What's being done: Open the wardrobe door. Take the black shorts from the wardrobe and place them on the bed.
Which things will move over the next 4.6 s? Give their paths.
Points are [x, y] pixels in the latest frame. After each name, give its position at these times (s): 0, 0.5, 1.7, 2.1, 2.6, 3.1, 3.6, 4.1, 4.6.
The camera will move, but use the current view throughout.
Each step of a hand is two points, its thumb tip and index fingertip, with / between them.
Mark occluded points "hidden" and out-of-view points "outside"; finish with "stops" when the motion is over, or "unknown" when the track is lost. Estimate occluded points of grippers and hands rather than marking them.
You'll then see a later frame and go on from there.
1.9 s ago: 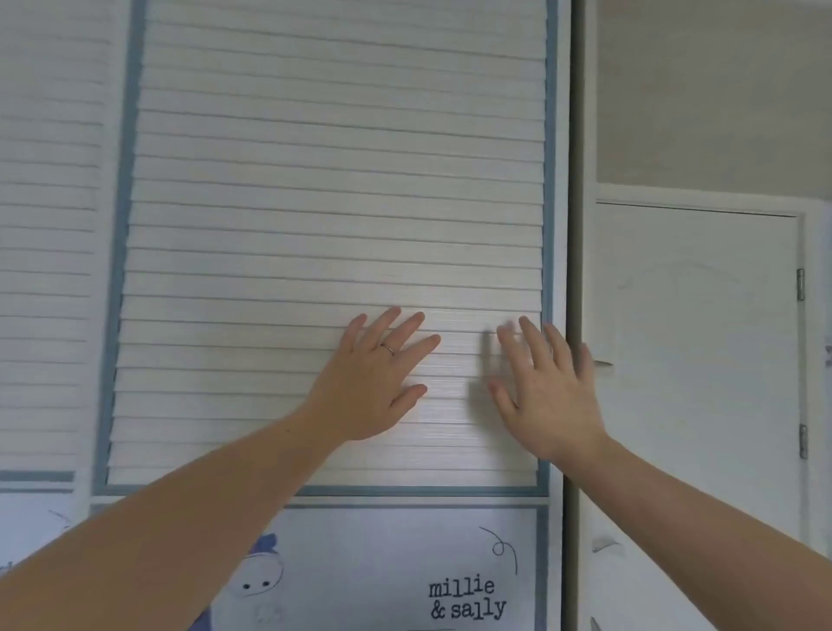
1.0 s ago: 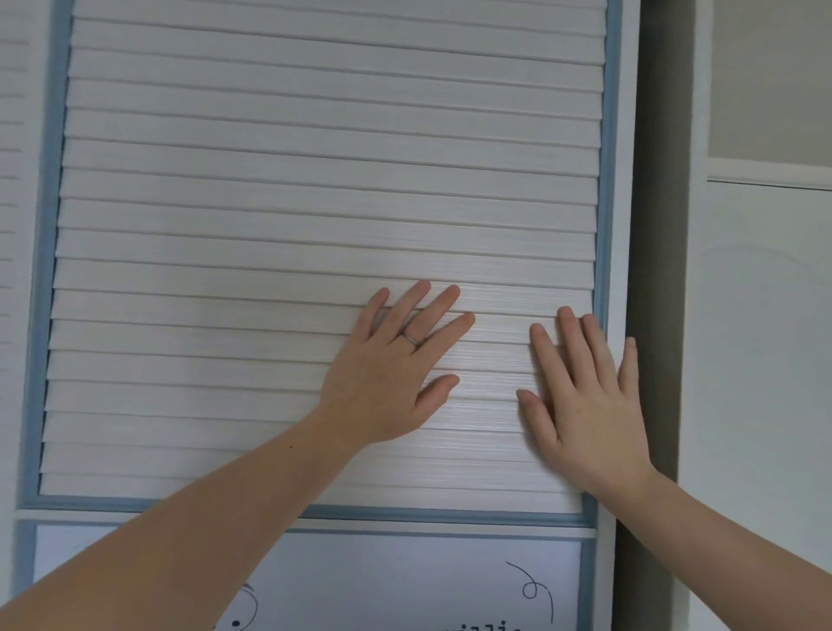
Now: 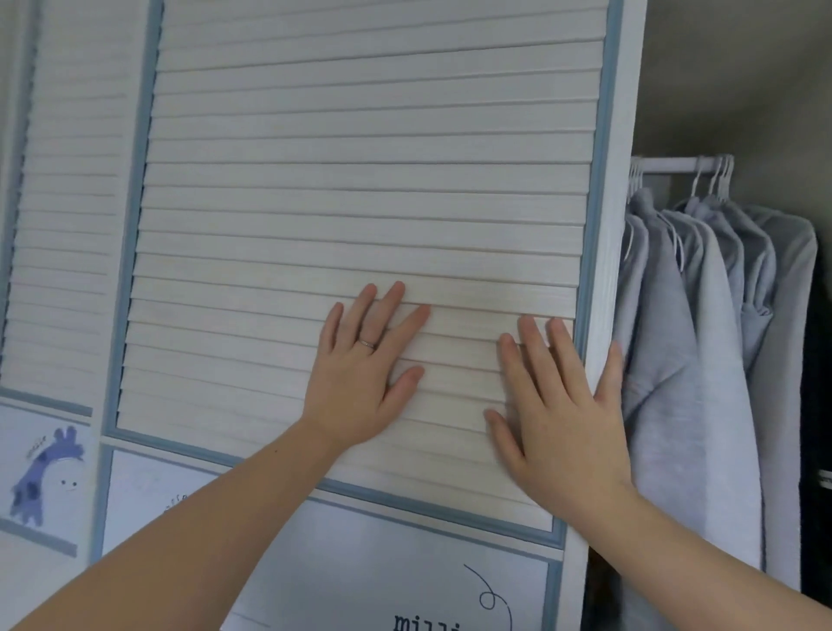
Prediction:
white louvered sliding wardrobe door: [338, 345] [252, 344] [159, 363] [326, 129] [326, 129] [326, 129] [326, 129] [326, 129] hidden
black shorts on a wire hanger: hidden [532, 414] [532, 414] [532, 414] [532, 414] [560, 347] [562, 355] [536, 335] [724, 367]
left hand: [414, 359]/[415, 306] [298, 356]/[281, 305] [199, 375]/[170, 337] [358, 323]/[345, 267] [578, 286]/[563, 254] [581, 259]/[581, 268] [563, 274]/[570, 272] [541, 247]/[535, 226] [643, 143]/[646, 134]
right hand: [500, 407]/[518, 340] [362, 398]/[372, 338] [217, 399]/[217, 339] [439, 336]/[421, 271] [652, 254]/[642, 207] [595, 204]/[599, 205] [592, 205]/[575, 214] [583, 192]/[572, 193] outside

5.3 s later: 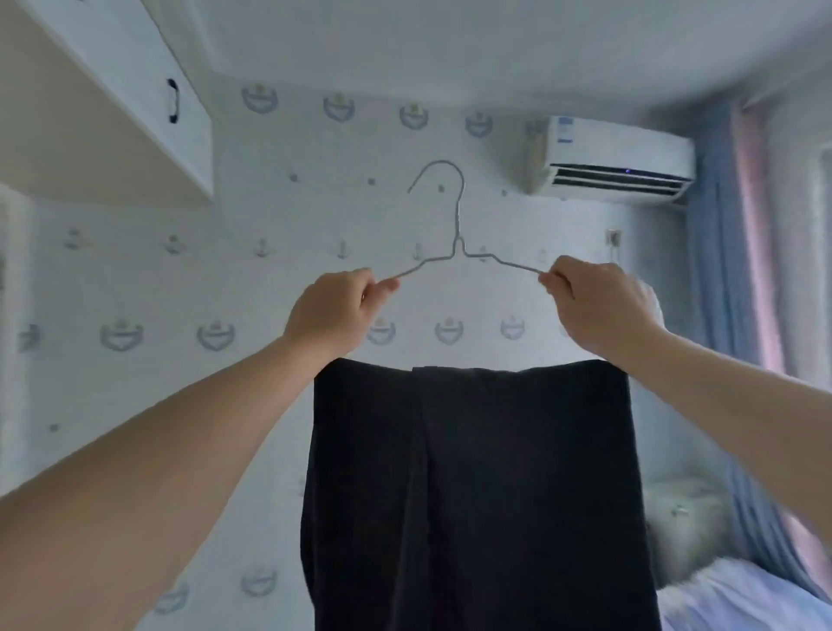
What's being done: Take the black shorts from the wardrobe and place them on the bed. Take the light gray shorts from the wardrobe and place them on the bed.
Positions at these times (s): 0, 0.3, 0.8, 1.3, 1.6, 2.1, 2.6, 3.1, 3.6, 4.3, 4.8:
black shorts on a wire hanger: [474, 501] outside outside outside outside outside outside outside outside hidden hidden
left hand: [394, 276]/[364, 306] [596, 397]/[566, 418] outside outside outside outside outside outside outside unknown
right hand: [551, 266]/[562, 292] [801, 400]/[812, 428] outside outside outside outside outside outside outside unknown

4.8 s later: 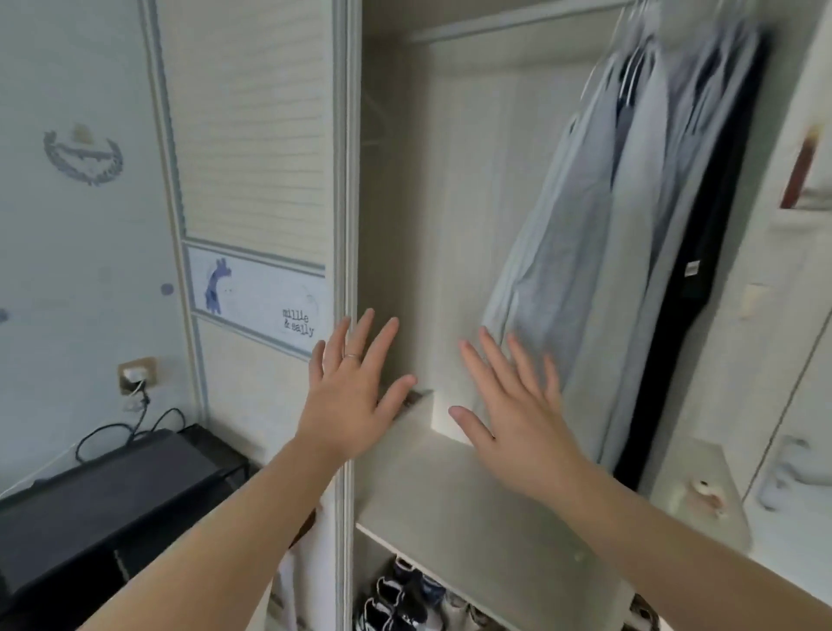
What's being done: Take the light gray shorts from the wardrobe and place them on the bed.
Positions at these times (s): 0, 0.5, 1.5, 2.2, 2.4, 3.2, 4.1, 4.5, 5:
light gray shorts on a wire hanger: [510, 299] [510, 299] [560, 206] [573, 205] [568, 206] [591, 189] hidden hidden hidden
left hand: [409, 373]/[392, 319] [452, 169]/[456, 129] [554, 117]/[559, 113] [553, 127]/[568, 118] [548, 130]/[560, 122] [543, 54]/[537, 23] unknown
right hand: [456, 403]/[466, 338] [486, 145]/[504, 85] [586, 63]/[581, 69] [578, 41]/[574, 57] [570, 37]/[580, 41] outside unknown

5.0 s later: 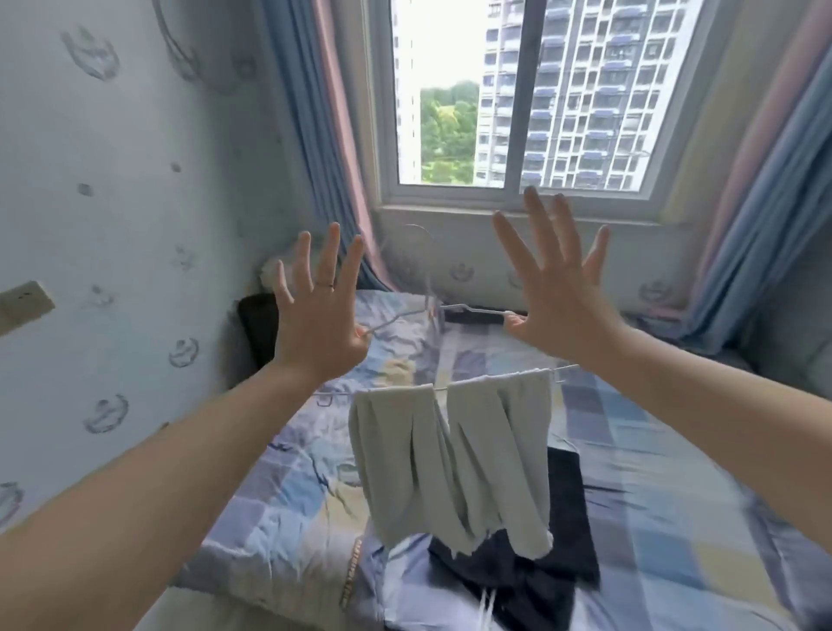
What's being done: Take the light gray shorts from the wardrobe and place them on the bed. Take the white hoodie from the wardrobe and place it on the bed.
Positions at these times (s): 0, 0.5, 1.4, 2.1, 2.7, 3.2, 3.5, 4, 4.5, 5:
light gray shorts on a wire hanger: [455, 462] [527, 480] [511, 465] [520, 472] [520, 472] [520, 472] hidden hidden hidden hidden
left hand: [355, 331]/[354, 240] [475, 360]/[485, 313] [494, 394]/[483, 386] [526, 406]/[515, 381] [571, 396]/[572, 367] [696, 535]/[731, 504] outside unknown
right hand: [515, 316]/[500, 212] [588, 388]/[578, 319] [562, 410]/[560, 398] [568, 415]/[583, 390] [605, 421]/[645, 399] [721, 593]/[819, 610] outside unknown

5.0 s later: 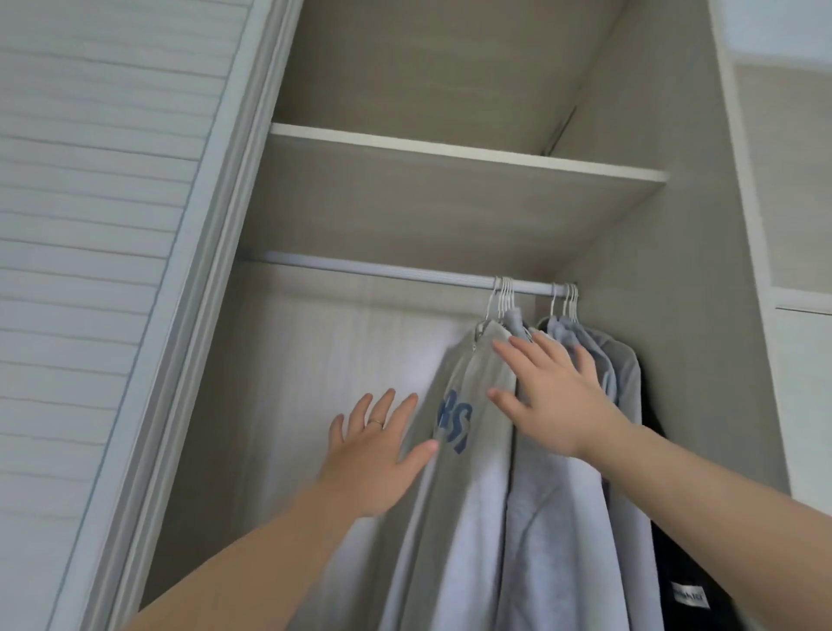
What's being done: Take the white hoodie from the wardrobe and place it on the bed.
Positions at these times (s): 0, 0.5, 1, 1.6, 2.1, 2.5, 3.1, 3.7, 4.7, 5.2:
white hoodie with blue letters on a hanger: [458, 494] [473, 446] [476, 440] [475, 438] [470, 414] [594, 419] hidden hidden hidden hidden
left hand: [430, 438]/[414, 391] [471, 395]/[450, 371] [488, 367]/[478, 362] [488, 386]/[471, 361] [453, 329]/[446, 309] [531, 287]/[517, 258] outside unknown
right hand: [488, 383]/[495, 337] [491, 338]/[492, 334] [487, 330]/[500, 341] [496, 328]/[492, 327] [514, 291]/[522, 291] [650, 224]/[668, 232] unknown

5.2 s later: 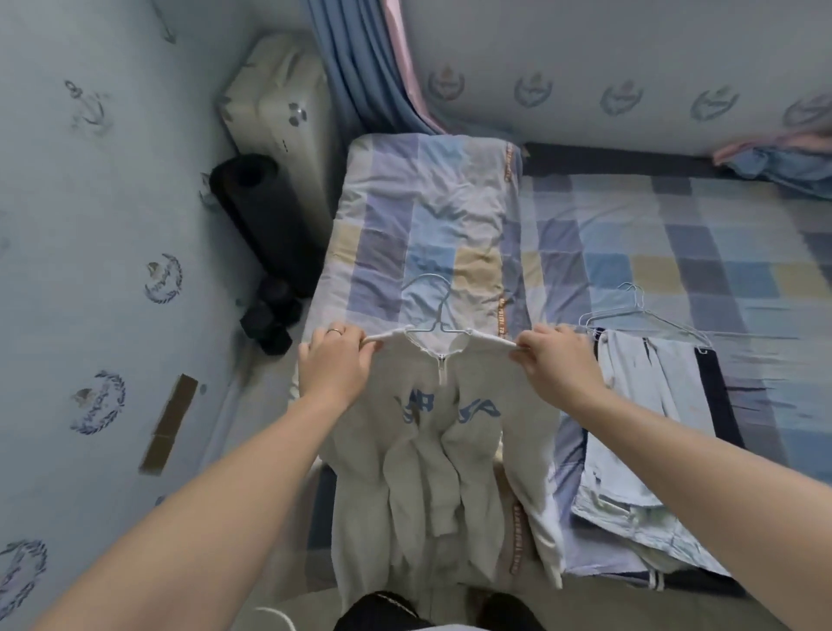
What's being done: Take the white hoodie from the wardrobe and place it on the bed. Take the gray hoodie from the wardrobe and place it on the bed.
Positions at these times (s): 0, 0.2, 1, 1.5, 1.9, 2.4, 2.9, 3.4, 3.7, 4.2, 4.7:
white hoodie with blue letters on a hanger: [435, 455] [428, 432] [423, 405] [423, 405] [423, 405] [423, 405] hidden hidden hidden hidden hidden
left hand: [371, 337]/[359, 343] [370, 316]/[360, 324] [406, 346]/[395, 322] [496, 367]/[487, 326] [706, 493]/[699, 427] outside unknown
right hand: [514, 349]/[518, 349] [489, 321]/[496, 325] [462, 357]/[478, 329] [549, 394]/[587, 363] [797, 565]/outside outside unknown

